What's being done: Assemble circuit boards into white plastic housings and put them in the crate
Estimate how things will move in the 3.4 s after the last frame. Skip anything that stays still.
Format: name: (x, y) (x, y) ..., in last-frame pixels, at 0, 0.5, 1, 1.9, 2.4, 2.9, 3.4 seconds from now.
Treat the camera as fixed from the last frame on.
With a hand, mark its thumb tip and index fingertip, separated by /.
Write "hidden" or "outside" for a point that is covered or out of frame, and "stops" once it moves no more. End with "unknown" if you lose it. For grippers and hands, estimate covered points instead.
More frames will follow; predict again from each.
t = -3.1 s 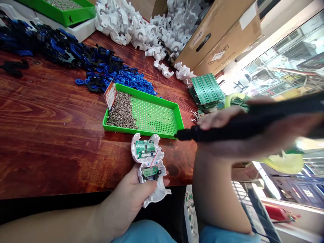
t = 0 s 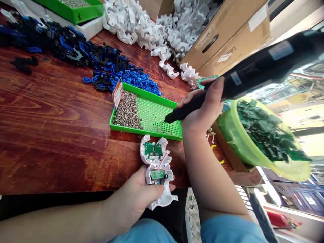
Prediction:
white plastic robot housing with circuit boards: (158, 167) (158, 166) (157, 166) (134, 152) (127, 148) (127, 145) (130, 150)
black electric screwdriver: (240, 78) (230, 77) (239, 82) (253, 111) hidden hidden (247, 75)
left hand: (170, 185)/(170, 169) (170, 185)/(170, 169) (169, 185)/(168, 169) (151, 165)/(152, 148) (149, 160)/(149, 146) (147, 154)/(142, 137) (147, 162)/(146, 148)
right hand: (219, 79)/(204, 86) (212, 75)/(200, 87) (234, 74)/(213, 84) unknown

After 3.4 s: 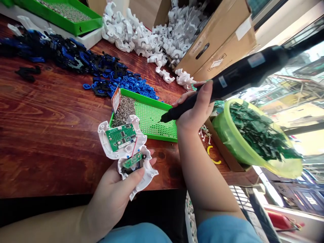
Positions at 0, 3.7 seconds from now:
white plastic robot housing with circuit boards: (129, 152) (145, 166)
black electric screwdriver: (230, 81) (234, 113)
left hand: (145, 162)/(144, 149) (152, 184)/(159, 164)
right hand: (211, 82)/(198, 89) (271, 92)/(217, 91)

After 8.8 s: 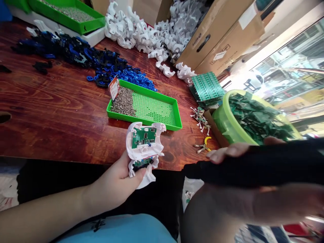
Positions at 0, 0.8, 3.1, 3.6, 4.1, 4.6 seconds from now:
white plastic robot housing with circuit boards: (144, 153) (177, 212) (164, 202) (168, 206) (163, 200) (165, 202)
black electric screwdriver: hidden (297, 160) hidden hidden (285, 205) (289, 143)
left hand: (151, 166)/(151, 148) (172, 227)/(187, 204) (175, 231)/(171, 198) (179, 242)/(174, 196) (172, 223)/(169, 187) (174, 216)/(170, 181)

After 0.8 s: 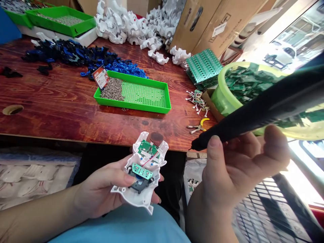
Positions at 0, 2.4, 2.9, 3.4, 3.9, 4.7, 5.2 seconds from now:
white plastic robot housing with circuit boards: (144, 169) (142, 168) (146, 172) (142, 168) (145, 170) (149, 176) (152, 178)
black electric screwdriver: (263, 107) hidden hidden (246, 153) (239, 84) stops
left hand: (136, 178)/(156, 165) (146, 187)/(151, 166) (149, 196)/(156, 166) (147, 184)/(151, 158) (151, 180)/(153, 154) (157, 189)/(156, 151) (156, 189)/(160, 156)

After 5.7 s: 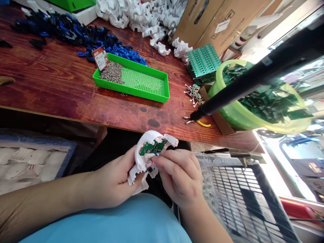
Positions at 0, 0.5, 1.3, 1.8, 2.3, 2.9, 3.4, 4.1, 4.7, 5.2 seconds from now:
white plastic robot housing with circuit boards: (147, 160) (153, 162) (145, 136) (164, 141) (186, 150) (188, 158) (188, 159) (215, 160) (229, 154) (210, 143)
right hand: (161, 161)/(154, 158) (165, 166)/(159, 164) (150, 156)/(164, 115) (179, 157)/(181, 126) (207, 161)/(194, 133) (205, 168)/(193, 137) (204, 168)/(192, 138) (209, 170)/(206, 145) (247, 185)/(218, 142) (194, 138)/(173, 123)

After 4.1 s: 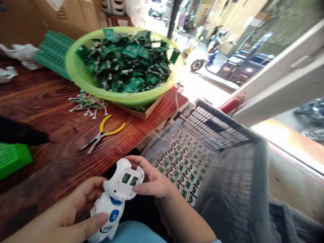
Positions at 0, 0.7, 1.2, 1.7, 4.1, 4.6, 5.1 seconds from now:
white plastic robot housing with circuit boards: (116, 198) (112, 190) (97, 184) (154, 179) (191, 158) (190, 163) hidden
left hand: (108, 206)/(114, 187) (102, 207)/(114, 172) (96, 203)/(107, 169) (145, 178)/(136, 156) unknown
right hand: (133, 199)/(125, 159) (138, 229)/(116, 163) (95, 178)/(72, 173) (162, 202)/(138, 166) (187, 158)/(190, 159) (180, 159)/(183, 160) (189, 132)/(192, 130)

